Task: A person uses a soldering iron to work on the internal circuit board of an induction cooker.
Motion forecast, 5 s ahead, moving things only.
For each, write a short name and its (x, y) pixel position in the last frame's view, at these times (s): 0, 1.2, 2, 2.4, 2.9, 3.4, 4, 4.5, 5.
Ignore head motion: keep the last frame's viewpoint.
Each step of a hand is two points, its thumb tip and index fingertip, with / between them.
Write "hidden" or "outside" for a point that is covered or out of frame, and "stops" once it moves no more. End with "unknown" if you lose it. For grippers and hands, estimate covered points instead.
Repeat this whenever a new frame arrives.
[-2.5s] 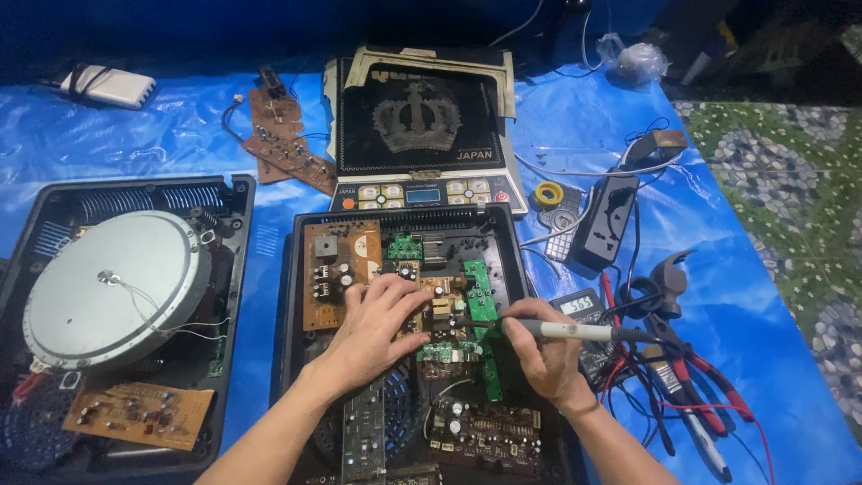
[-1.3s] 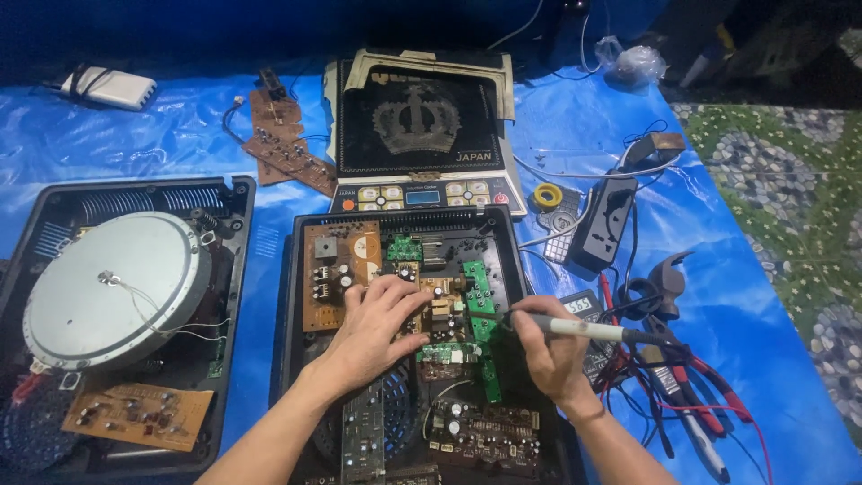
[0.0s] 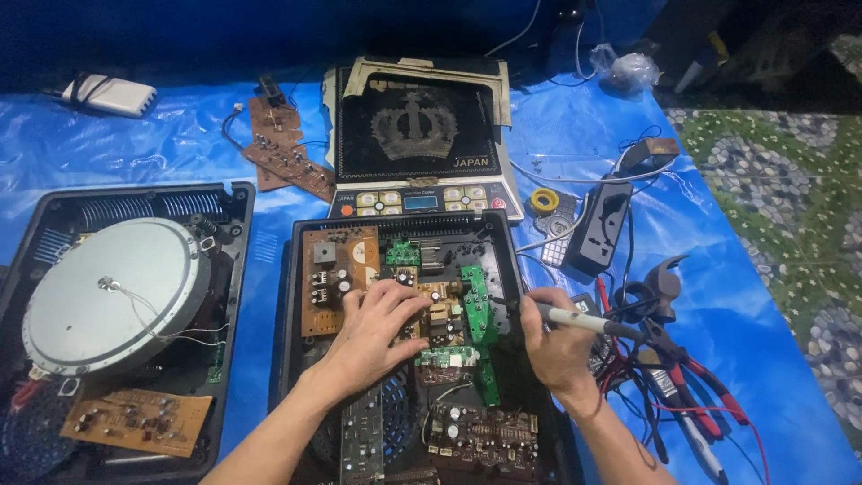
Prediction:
soldering iron with a light grey handle: (576, 319) (552, 329) stops
right hand: (528, 295)/(522, 305) (496, 320)/(492, 314) (498, 323)/(495, 322) (497, 321)/(494, 318) (501, 318)/(498, 318) (505, 316)/(501, 312) (500, 318)/(496, 315) (505, 315)/(503, 311) (501, 318)/(497, 315)

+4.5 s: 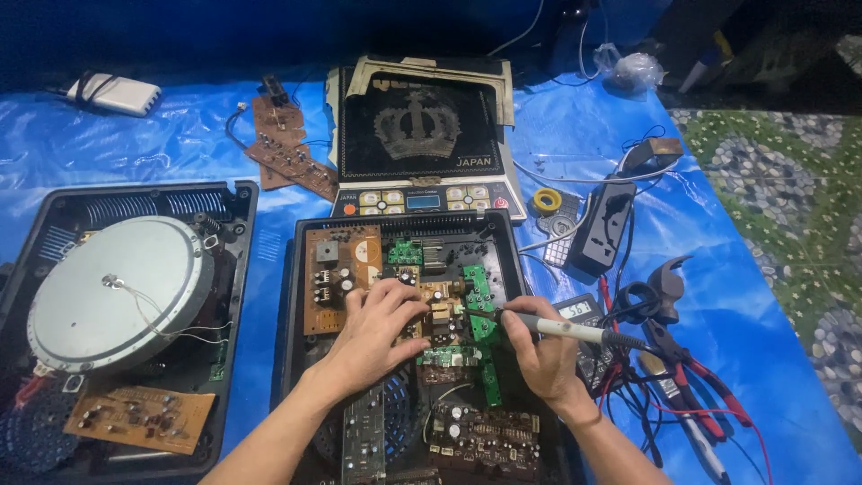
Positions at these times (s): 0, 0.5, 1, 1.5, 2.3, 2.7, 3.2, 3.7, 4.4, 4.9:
soldering iron with a light grey handle: (559, 327) (556, 328) (552, 328) (549, 329) (544, 334) (553, 336) (544, 338) (544, 345) (550, 331) (549, 332)
right hand: (508, 315)/(506, 311) (503, 318)/(499, 315) (500, 320)/(496, 313) (497, 321)/(493, 316) (491, 327)/(489, 322) (500, 330)/(497, 333) (489, 333)/(489, 329) (487, 338)/(486, 339) (496, 323)/(495, 319) (496, 322)/(494, 317)

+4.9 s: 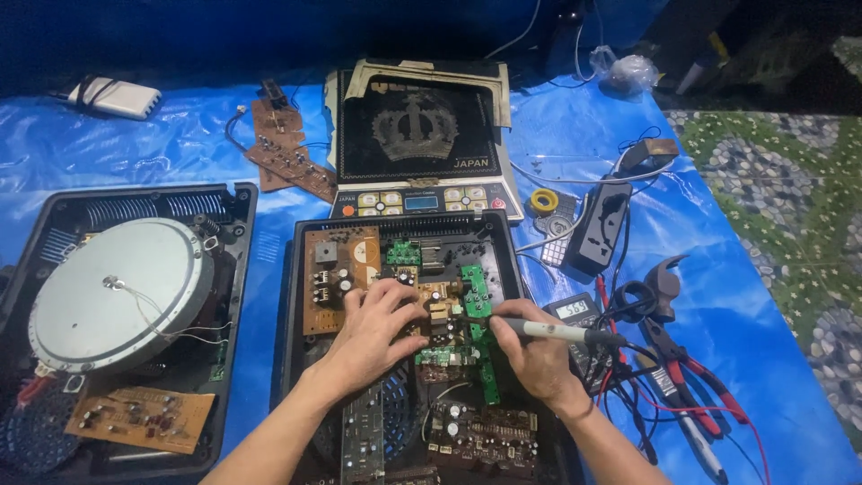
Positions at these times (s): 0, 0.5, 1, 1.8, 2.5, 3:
soldering iron with a light grey handle: (545, 330) (548, 326) (553, 317) (552, 307) stops
right hand: (493, 321)/(491, 316) (496, 319)/(492, 314) (503, 306)/(500, 304) (500, 299)/(502, 294) stops

